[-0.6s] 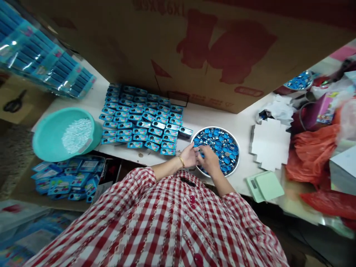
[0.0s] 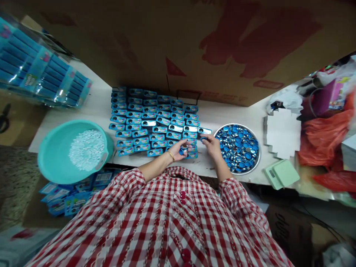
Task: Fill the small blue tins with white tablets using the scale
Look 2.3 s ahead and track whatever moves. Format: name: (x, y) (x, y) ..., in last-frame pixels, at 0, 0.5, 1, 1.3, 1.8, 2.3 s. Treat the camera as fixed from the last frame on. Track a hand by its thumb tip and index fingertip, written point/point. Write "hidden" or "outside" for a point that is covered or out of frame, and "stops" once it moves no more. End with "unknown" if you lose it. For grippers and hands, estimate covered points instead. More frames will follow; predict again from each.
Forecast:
handful of round blue caps: (184, 148) (175, 144) (177, 136) (177, 137) (173, 129) (166, 127)
single round blue cap: hidden hidden hidden (177, 131) (190, 107) hidden
left hand: (188, 140)/(190, 143) (177, 133)/(178, 136) (175, 124)/(178, 130) (176, 123)/(179, 130) (174, 121)/(175, 123) (168, 120)/(169, 119)
right hand: (202, 140)/(200, 135) (201, 132)/(203, 126) (183, 130)/(181, 127) (176, 132)/(175, 132) (189, 106)/(188, 106) (188, 108)/(188, 106)

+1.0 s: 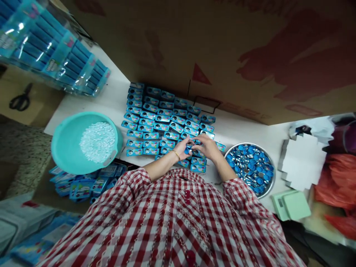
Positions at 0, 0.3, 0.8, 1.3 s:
handful of round blue caps: (189, 148) (189, 149) (187, 141) (180, 137)
single round blue cap: hidden (191, 144) (208, 118) hidden
left hand: (190, 135)/(191, 143) (190, 134)/(193, 143) (189, 133)/(190, 135) (183, 131)/(184, 129)
right hand: (197, 144)/(195, 139) (189, 145)/(188, 145) (207, 117)/(206, 116) (204, 118)/(205, 115)

